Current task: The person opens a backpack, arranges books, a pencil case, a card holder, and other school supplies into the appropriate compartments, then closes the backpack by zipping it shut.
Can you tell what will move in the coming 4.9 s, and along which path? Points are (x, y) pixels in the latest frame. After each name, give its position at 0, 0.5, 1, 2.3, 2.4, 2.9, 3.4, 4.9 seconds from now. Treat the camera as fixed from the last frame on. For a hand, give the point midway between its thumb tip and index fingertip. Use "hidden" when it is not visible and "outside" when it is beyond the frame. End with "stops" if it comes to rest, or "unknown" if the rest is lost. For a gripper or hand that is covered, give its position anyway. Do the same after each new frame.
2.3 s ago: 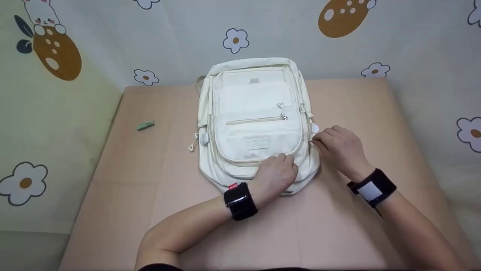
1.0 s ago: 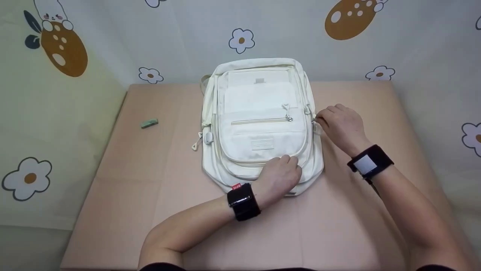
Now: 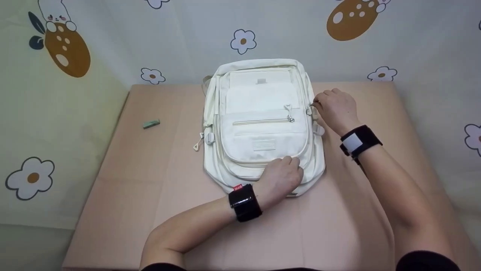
right hand: (312, 105) (313, 107) (307, 106) (309, 123) (310, 125) (311, 139) (310, 137) (313, 157)

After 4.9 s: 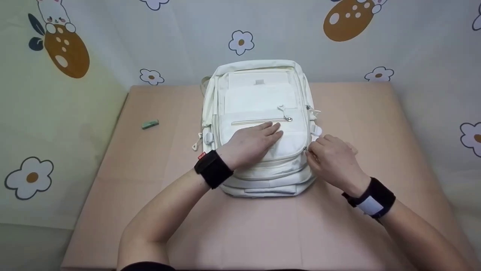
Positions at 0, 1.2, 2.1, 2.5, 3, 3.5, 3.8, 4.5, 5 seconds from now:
left hand: (274, 140) (250, 147) unknown
right hand: (310, 156) (311, 158) (282, 167) (282, 168) (280, 169) (258, 169) (257, 169) (288, 156) (286, 159)

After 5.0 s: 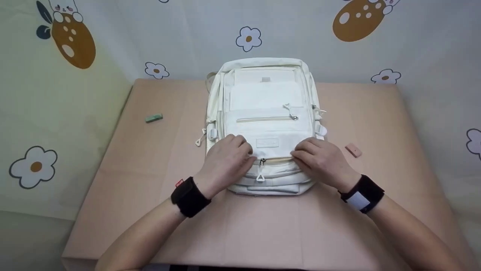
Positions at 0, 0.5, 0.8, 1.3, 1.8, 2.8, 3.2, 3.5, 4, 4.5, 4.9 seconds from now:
left hand: (249, 157) (254, 169) (246, 164) (226, 161) (230, 164) (222, 158) (216, 146) (216, 147) (216, 144) (216, 122) (217, 122)
right hand: (291, 157) (290, 158) (291, 158) (290, 158) (279, 159) (260, 161) stops

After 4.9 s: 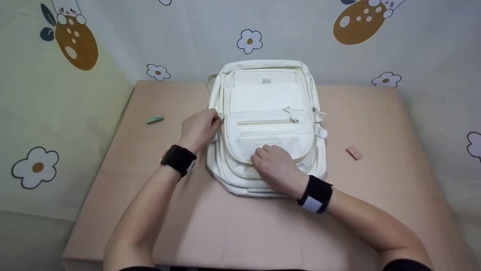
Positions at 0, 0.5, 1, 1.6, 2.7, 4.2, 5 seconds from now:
pink eraser: (353, 153) (353, 153) (353, 153) hidden (351, 145) (284, 120) (288, 121)
left hand: (217, 124) (214, 127) (225, 136) (231, 117) (232, 102) stops
right hand: (257, 163) (283, 161) (296, 143) (303, 120) (350, 147) (282, 124) (306, 106)

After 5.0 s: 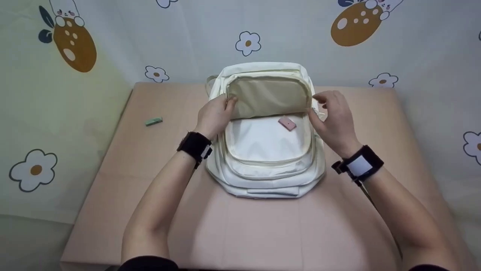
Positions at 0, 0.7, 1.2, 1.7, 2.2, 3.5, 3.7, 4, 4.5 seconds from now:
green eraser: (153, 121) (153, 121) (153, 121) (156, 121) (159, 120) (266, 126) (276, 131) (277, 129) (273, 127)
left hand: (230, 107) (229, 106) (218, 103) (163, 115) (155, 126) (258, 125) (267, 129) (270, 130) (269, 112)
right hand: (305, 107) (294, 106) (294, 103) (293, 105) stops

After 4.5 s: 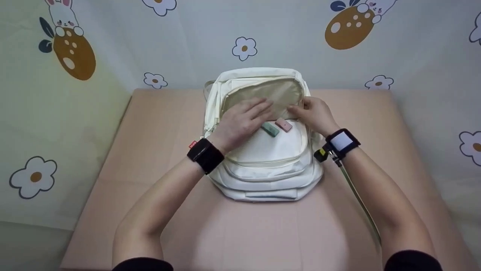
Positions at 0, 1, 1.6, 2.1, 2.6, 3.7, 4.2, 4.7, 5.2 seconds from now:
left hand: (265, 115) (251, 130) (252, 154) (252, 163) (254, 165) (213, 125) (216, 128) stops
right hand: (289, 111) (300, 124) (288, 153) (286, 160) (287, 161) (282, 165) (280, 162) (236, 165) (235, 166)

